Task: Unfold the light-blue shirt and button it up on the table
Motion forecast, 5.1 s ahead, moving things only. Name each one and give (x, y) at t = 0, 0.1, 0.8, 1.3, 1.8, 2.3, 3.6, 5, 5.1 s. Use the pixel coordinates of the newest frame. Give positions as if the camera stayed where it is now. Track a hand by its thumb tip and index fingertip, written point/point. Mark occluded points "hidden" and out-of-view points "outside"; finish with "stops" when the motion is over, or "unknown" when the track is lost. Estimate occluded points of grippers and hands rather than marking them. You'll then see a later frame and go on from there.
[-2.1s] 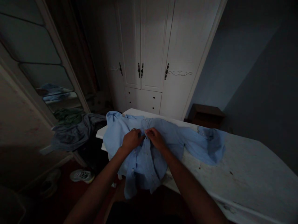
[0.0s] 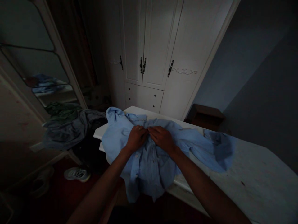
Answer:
right hand: (150, 133)/(146, 130) (151, 131)/(147, 131) (150, 134)/(150, 135) (151, 133)/(151, 137) (150, 133)/(149, 134) (149, 132)/(149, 133) (155, 146)/(155, 147) (153, 132)/(149, 131) (152, 133)/(147, 132)

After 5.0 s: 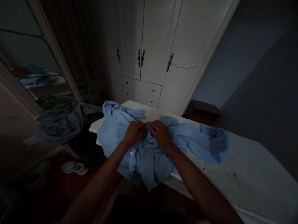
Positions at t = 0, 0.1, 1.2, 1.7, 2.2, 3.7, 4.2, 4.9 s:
right hand: (150, 127)/(146, 125) (149, 128)/(144, 127) (148, 128)/(145, 128) (148, 127)/(145, 127) (148, 127)/(147, 127) (155, 141)/(153, 140) (145, 135)/(147, 126) (152, 125)/(151, 127)

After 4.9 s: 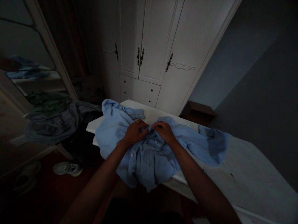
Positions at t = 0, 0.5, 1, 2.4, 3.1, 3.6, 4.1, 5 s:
light-blue shirt: (149, 144) (149, 145) (148, 145) (148, 144) (148, 145) (149, 144) (149, 143) (155, 141)
left hand: (148, 129)/(149, 127) (146, 129)/(148, 127) (149, 130)/(149, 129) (147, 129)/(148, 129) (147, 129)/(148, 130) (146, 128)/(146, 128) (127, 116)/(126, 118) (144, 127)/(145, 116)
right hand: (152, 125)/(152, 128) (151, 126)/(152, 128) (152, 127)/(151, 129) (148, 128)/(145, 128) (149, 128)/(146, 125) (160, 121)/(161, 119) (199, 118)/(201, 119) (199, 115)/(197, 114)

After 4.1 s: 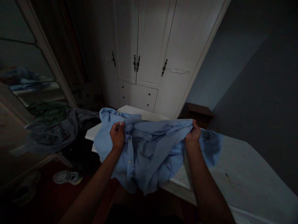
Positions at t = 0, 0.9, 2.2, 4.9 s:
light-blue shirt: (147, 147) (152, 146) (150, 147) (135, 124)
left hand: (124, 123)/(124, 124) (141, 132)/(142, 121) (131, 122)/(126, 121) (144, 129)/(128, 105)
right hand: (194, 121)/(195, 122) (192, 118)/(191, 117) (179, 136)/(178, 132) outside/(164, 221)

